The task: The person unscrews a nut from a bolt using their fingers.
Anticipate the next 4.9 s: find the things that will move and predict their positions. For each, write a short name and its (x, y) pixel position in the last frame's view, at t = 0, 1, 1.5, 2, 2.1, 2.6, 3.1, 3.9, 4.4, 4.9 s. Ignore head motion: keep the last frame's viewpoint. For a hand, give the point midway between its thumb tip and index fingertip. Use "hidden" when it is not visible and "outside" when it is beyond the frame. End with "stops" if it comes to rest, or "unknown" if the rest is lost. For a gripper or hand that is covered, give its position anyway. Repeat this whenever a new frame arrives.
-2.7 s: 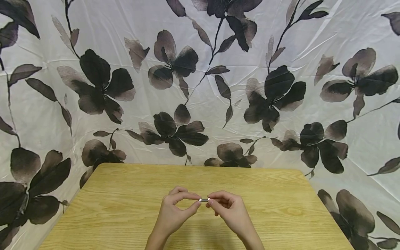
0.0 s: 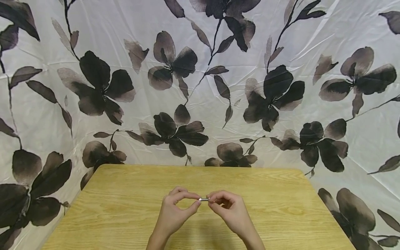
right hand: (203, 200) (203, 196) (202, 197) (202, 198) (203, 198) (207, 190) (203, 195) stops

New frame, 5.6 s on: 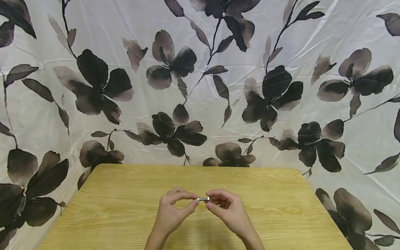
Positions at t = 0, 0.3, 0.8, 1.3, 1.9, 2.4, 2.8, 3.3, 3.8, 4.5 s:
small silver bolt: (202, 199) (202, 198) (203, 201) (203, 200) (203, 200) (202, 199) (200, 199) (199, 200) (194, 201) (193, 206)
small silver hex nut: (208, 199) (208, 198) (209, 201) (209, 200) (209, 199) (210, 198) (211, 199) (215, 201) (220, 200) (218, 206)
left hand: (193, 198) (192, 198) (194, 200) (194, 198) (193, 197) (192, 197) (192, 197) (191, 199) (186, 201) (185, 205)
right hand: (201, 198) (203, 194) (201, 199) (201, 199) (201, 198) (202, 197) (203, 198) (207, 200) (211, 200) (209, 205)

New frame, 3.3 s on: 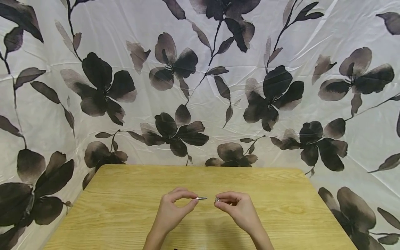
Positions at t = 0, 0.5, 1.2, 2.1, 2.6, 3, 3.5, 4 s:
small silver bolt: (201, 199) (196, 200) (196, 205) (201, 214) stops
small silver hex nut: (217, 199) (222, 199) (220, 205) (209, 213) stops
left hand: (193, 197) (188, 200) (188, 204) (192, 213) stops
right hand: (209, 199) (213, 199) (211, 204) (202, 213) stops

